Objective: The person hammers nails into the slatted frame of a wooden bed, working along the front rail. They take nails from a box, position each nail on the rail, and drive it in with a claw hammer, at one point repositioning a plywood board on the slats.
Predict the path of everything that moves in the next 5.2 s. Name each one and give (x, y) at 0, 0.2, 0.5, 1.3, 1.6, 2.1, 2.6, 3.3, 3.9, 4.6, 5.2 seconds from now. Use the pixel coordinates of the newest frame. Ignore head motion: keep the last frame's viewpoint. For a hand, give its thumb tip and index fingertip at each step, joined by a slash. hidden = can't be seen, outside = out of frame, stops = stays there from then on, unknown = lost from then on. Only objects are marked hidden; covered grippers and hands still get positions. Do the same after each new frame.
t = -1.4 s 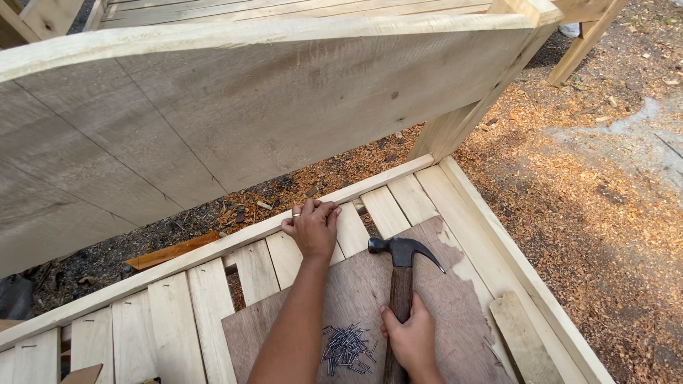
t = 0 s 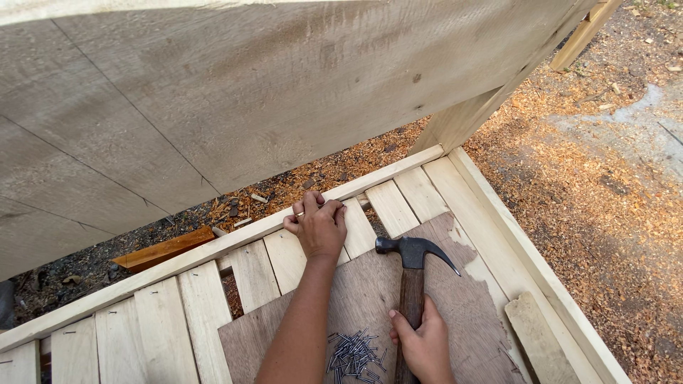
claw hammer with wooden handle: (412, 290) (406, 275) (379, 235) (398, 253) (395, 250) (399, 249) (372, 233) (390, 230) (389, 236) (414, 260) (414, 257)
left hand: (344, 210)/(341, 210) (345, 211)/(341, 212) (345, 211)/(341, 211) (346, 210)/(341, 211) (339, 230)/(335, 218) (346, 250)/(351, 230) (347, 250)/(352, 231) (347, 248)/(352, 228) (346, 247)/(351, 227) (355, 263)/(358, 256) (365, 310)/(363, 307)
right hand: (392, 310)/(402, 302) (387, 291)/(401, 282) (370, 248)/(386, 240) (386, 259)/(395, 263) (384, 256)/(398, 258) (386, 257)/(399, 263) (359, 240)/(376, 234) (376, 237)/(389, 233) (378, 246)/(391, 244) (405, 270)/(421, 272) (404, 269)/(422, 270)

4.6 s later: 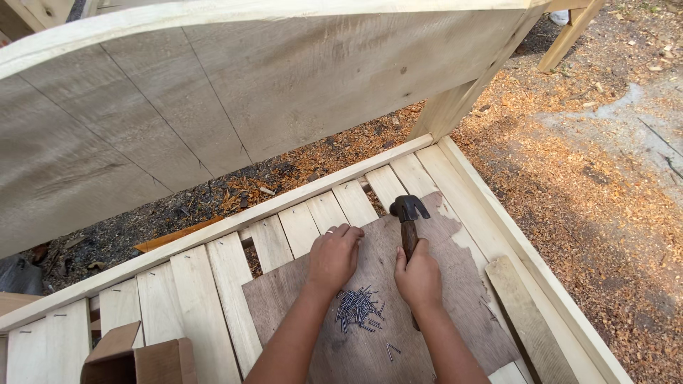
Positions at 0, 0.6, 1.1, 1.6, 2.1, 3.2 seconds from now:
claw hammer with wooden handle: (410, 240) (409, 238) (408, 236) (407, 238) (408, 250) (407, 258)
small steel nail: hidden hidden hidden (379, 250) (360, 182) (374, 178)
left hand: (357, 243)/(359, 237) (366, 284)/(365, 282) (389, 271)/(390, 265) (378, 246)/(381, 243) (364, 182)/(361, 182) (374, 178)/(373, 178)
right hand: (401, 249)/(417, 251) (401, 248)/(417, 250) (394, 256)/(418, 248) (392, 255)/(415, 249) (399, 263)/(414, 257) (397, 272)/(413, 264)

